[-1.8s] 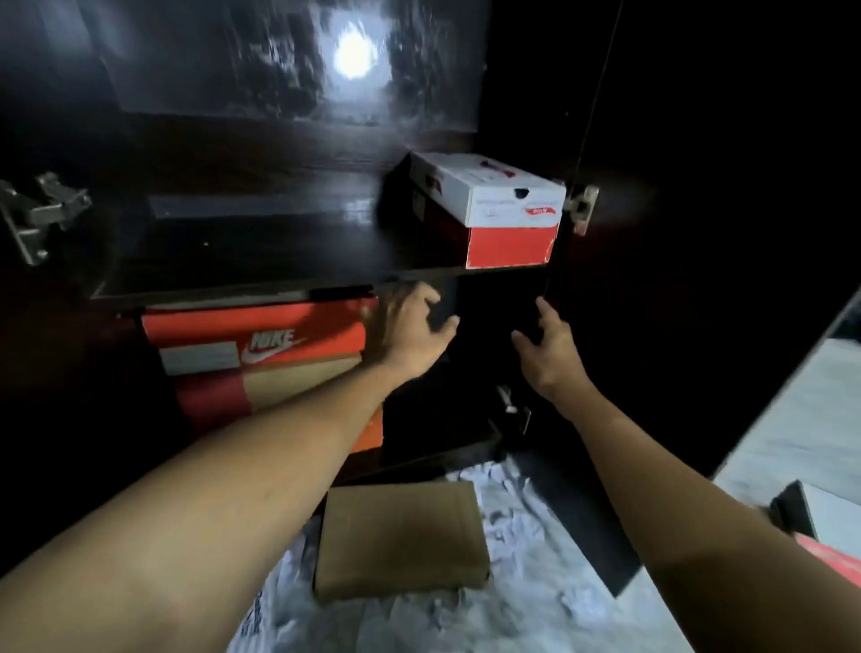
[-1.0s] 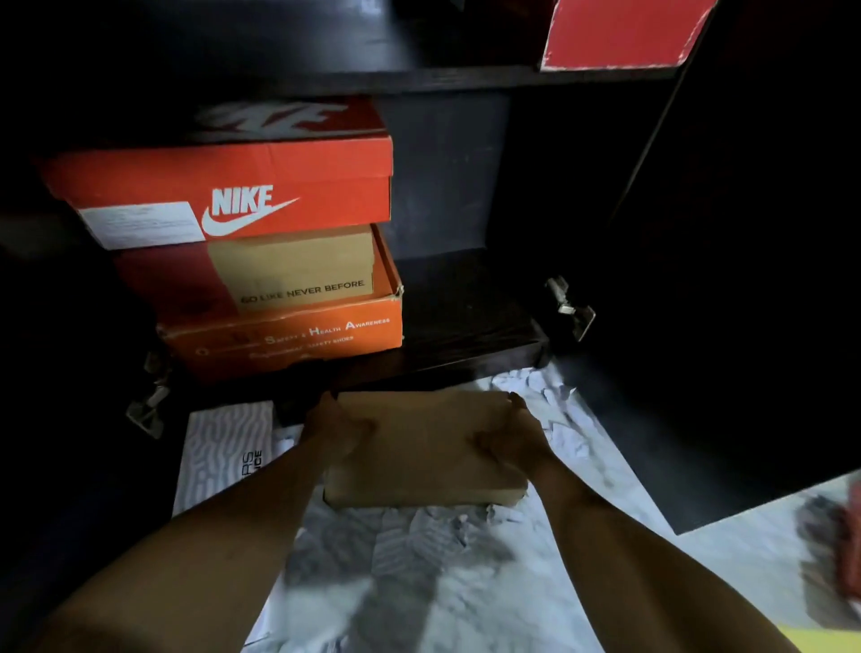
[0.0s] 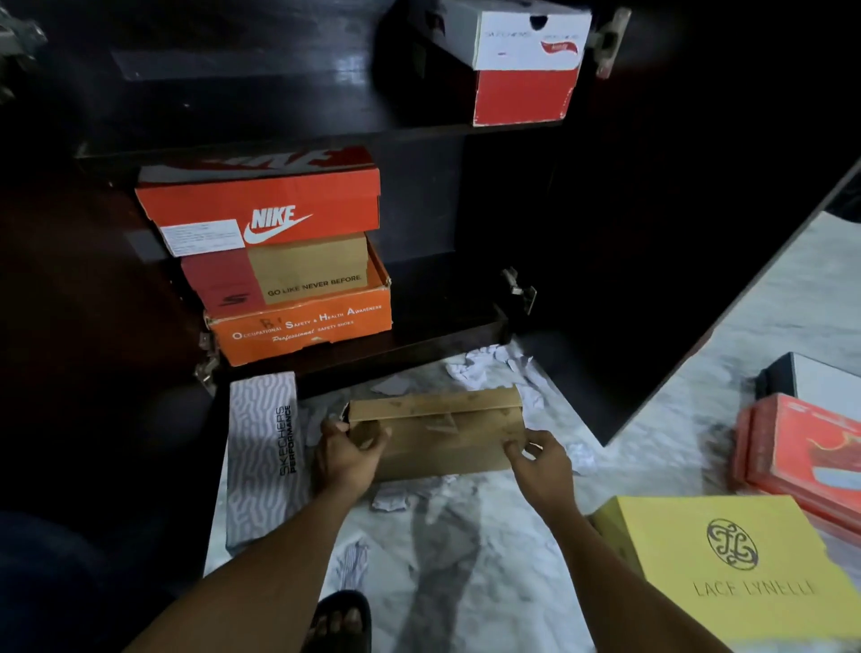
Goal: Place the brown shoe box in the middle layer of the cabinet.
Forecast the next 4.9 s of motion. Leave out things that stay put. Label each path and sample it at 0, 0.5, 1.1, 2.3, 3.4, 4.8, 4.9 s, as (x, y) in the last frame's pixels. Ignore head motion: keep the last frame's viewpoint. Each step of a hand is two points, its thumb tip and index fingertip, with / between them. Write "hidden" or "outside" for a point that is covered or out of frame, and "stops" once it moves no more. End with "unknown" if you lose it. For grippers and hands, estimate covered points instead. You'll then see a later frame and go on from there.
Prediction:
brown cardboard shoe box: (433, 434) (450, 499) (468, 415) outside outside hidden hidden
black and white Skechers shoe box: (264, 456) (264, 456) (264, 456) hidden hidden (290, 455) (291, 455)
left hand: (389, 428)/(350, 430) (408, 515)/(365, 475) (423, 459)/(389, 392) outside outside (253, 511)/(214, 491) (262, 511)/(236, 495)
right hand: (505, 441)/(519, 438) (497, 526)/(532, 481) (514, 460)/(553, 390) outside outside (310, 496)/(293, 466) (315, 502)/(296, 469)

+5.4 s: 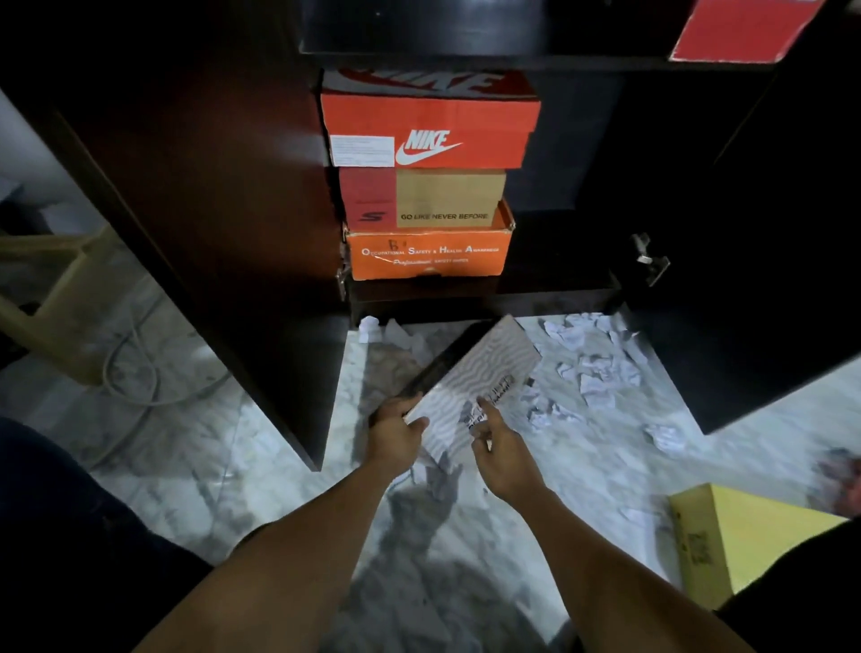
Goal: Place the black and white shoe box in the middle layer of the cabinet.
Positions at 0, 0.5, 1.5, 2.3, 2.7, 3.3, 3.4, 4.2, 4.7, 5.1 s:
black and white Skechers shoe box: (464, 386) (493, 436) (495, 416) outside outside outside outside outside outside outside
left hand: (423, 422)/(418, 401) (420, 463)/(435, 444) (460, 444)/(421, 379) outside outside outside outside outside outside outside
right hand: (477, 434)/(477, 399) (530, 462)/(584, 430) (526, 455)/(565, 410) outside outside outside outside outside outside unknown

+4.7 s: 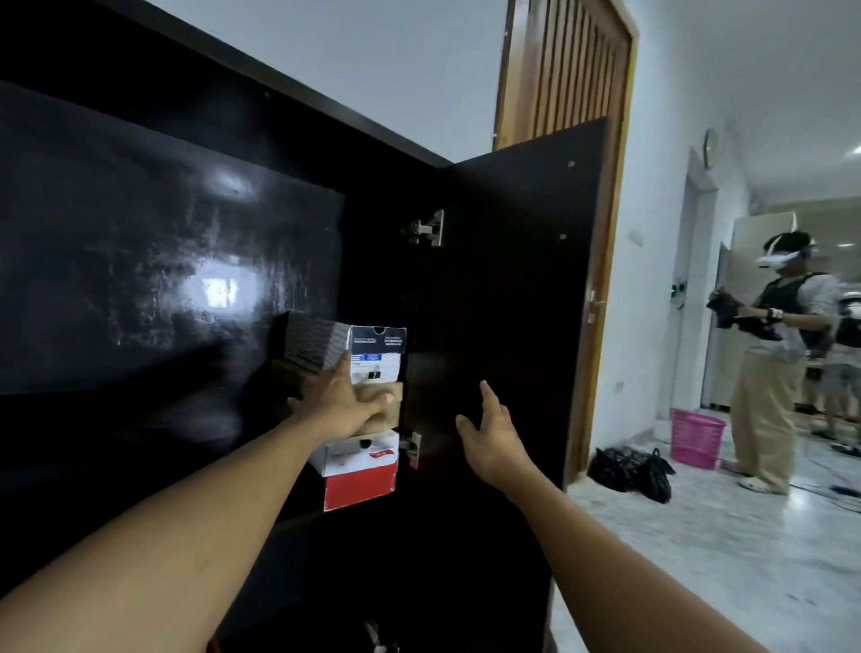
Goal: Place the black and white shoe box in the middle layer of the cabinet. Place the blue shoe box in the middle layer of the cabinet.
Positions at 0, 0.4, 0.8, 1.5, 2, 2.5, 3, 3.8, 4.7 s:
light blue Veranevada shoe box: hidden outside outside outside outside outside outside outside (164, 632)
left hand: (401, 391)/(359, 355) (544, 578)/(477, 483) outside outside outside outside outside outside outside/(9, 589)
right hand: (460, 411)/(486, 377) (655, 613)/(678, 549) outside outside outside unknown

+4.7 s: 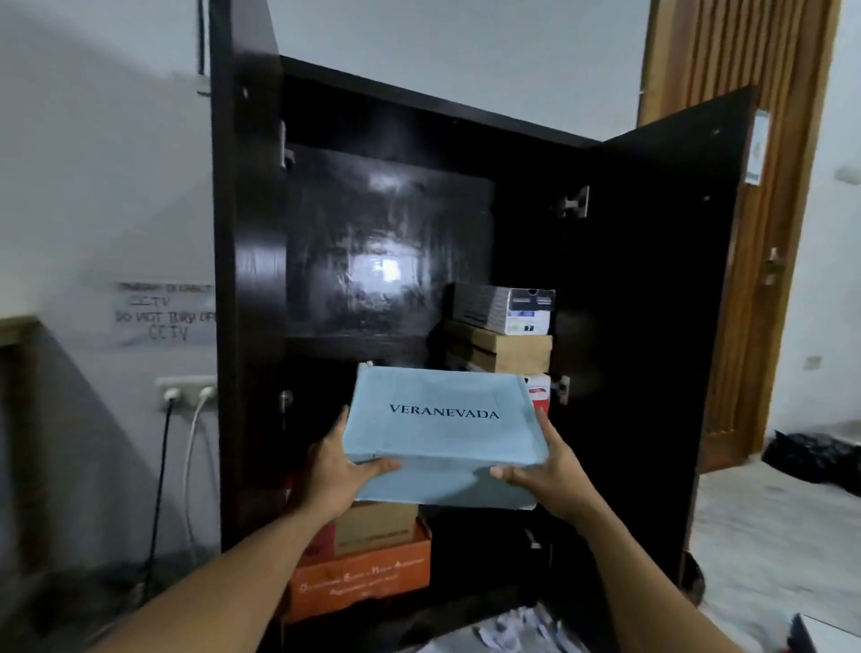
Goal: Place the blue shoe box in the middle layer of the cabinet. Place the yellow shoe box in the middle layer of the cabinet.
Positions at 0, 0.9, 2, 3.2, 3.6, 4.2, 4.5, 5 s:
light blue Veranevada shoe box: (444, 434) (374, 392) (357, 382) hidden hidden hidden hidden hidden
left hand: (406, 462)/(368, 411) (351, 424)/(323, 404) (351, 419)/(313, 395) outside/(724, 594) outside outside outside outside
right hand: (489, 475)/(518, 405) (415, 398)/(438, 376) (391, 411)/(418, 375) outside outside outside outside outside

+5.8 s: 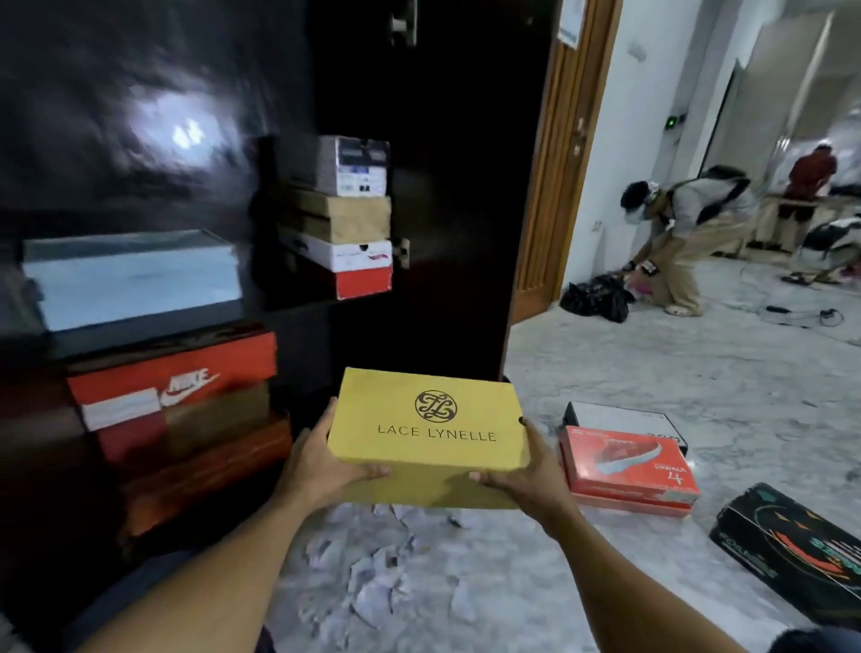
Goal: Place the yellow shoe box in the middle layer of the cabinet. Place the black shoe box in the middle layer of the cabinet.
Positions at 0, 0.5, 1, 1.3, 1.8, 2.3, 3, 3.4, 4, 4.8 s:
yellow Lace Lynelle shoe box: (428, 438) (268, 231) (162, 188) (148, 208) (133, 206) (133, 201) (138, 206) stops
black Foamies shoe box: (794, 552) (794, 552) (794, 552) (794, 552) (794, 552) (794, 552) (794, 552) (794, 552) (794, 552) (817, 548)
left hand: (395, 473)/(339, 397) (224, 258)/(111, 194) (111, 206)/outside (132, 248)/(33, 199) (137, 255)/(59, 225) (144, 258)/(68, 224) (395, 341)/(366, 318) (583, 393)/(559, 371) (750, 482)/(725, 459) (760, 541)/(735, 501)
right hand: (471, 483)/(506, 422) (324, 276)/(371, 235) (237, 214)/(276, 196) (229, 228)/(249, 211) (216, 250)/(226, 208) (220, 250)/(231, 209) (446, 354)/(459, 321) (677, 408)/(699, 376) outside (834, 600)/outside

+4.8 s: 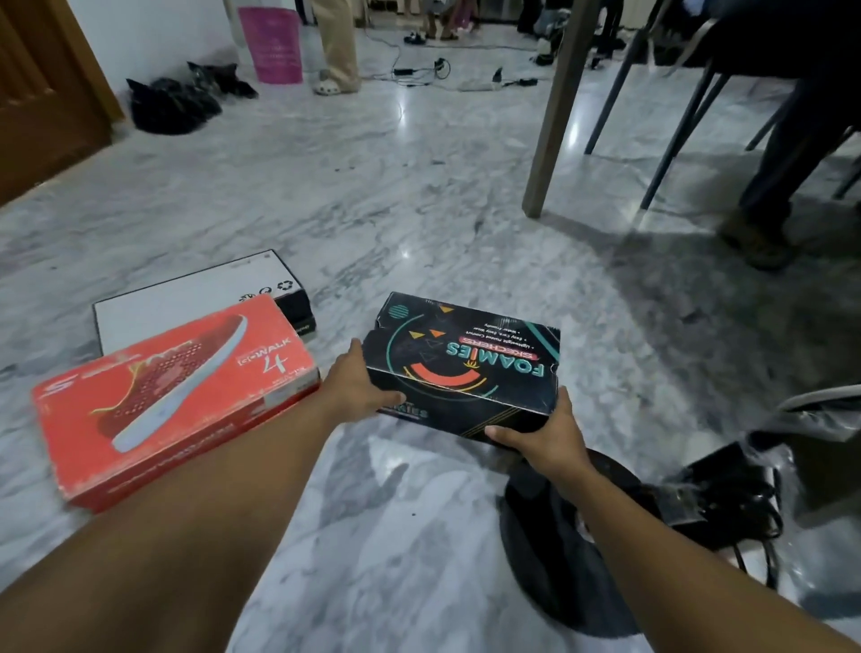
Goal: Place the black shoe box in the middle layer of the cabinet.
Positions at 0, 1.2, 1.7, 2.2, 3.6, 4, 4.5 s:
black Foamies shoe box: (461, 368) (128, 640) hidden hidden hidden hidden hidden
left hand: (404, 401)/(368, 353) outside unknown
right hand: (488, 435)/(536, 391) outside/(397, 557) unknown

